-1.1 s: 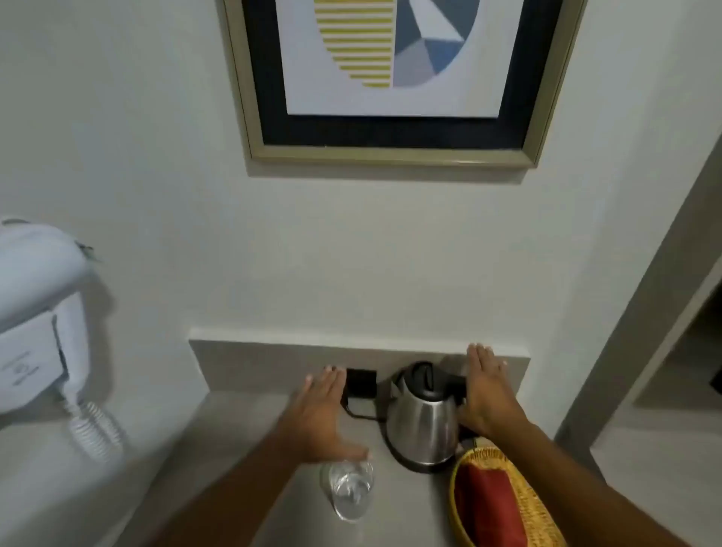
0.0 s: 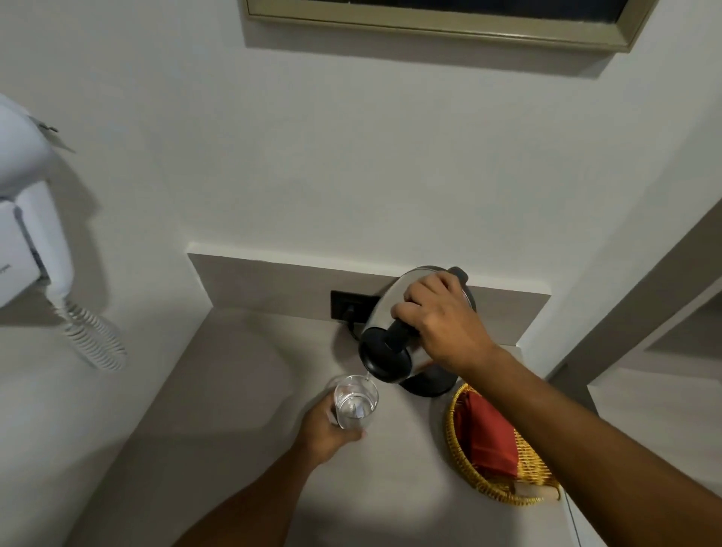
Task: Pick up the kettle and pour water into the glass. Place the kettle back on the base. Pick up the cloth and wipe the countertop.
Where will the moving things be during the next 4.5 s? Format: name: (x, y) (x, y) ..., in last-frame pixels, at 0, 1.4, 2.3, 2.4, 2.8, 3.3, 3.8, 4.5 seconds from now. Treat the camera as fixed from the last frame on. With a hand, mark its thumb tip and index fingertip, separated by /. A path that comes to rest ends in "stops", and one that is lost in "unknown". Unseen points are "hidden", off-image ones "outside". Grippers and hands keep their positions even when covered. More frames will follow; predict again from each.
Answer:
stainless steel electric kettle: (406, 321) (406, 295) (427, 342) (429, 341) stops
clear drinking glass: (354, 403) (354, 403) (353, 405) (353, 404) (352, 407) (354, 405) (340, 404) (281, 397)
red cloth: (487, 435) (487, 435) (487, 435) (487, 435) (487, 435) (478, 400) (400, 415) (369, 404)
left hand: (363, 439)/(350, 399) (367, 440)/(350, 392) (362, 444)/(352, 404) (363, 444)/(352, 403) (360, 449)/(356, 405) (361, 441)/(331, 393) (358, 431)/(346, 388) (303, 418)/(283, 379)
right hand: (406, 319)/(398, 314) (407, 293)/(395, 298) (472, 326)/(466, 309) (475, 324)/(472, 311) (470, 366)/(502, 351) (462, 414)/(478, 400) (384, 428)/(396, 403) (341, 406)/(345, 384)

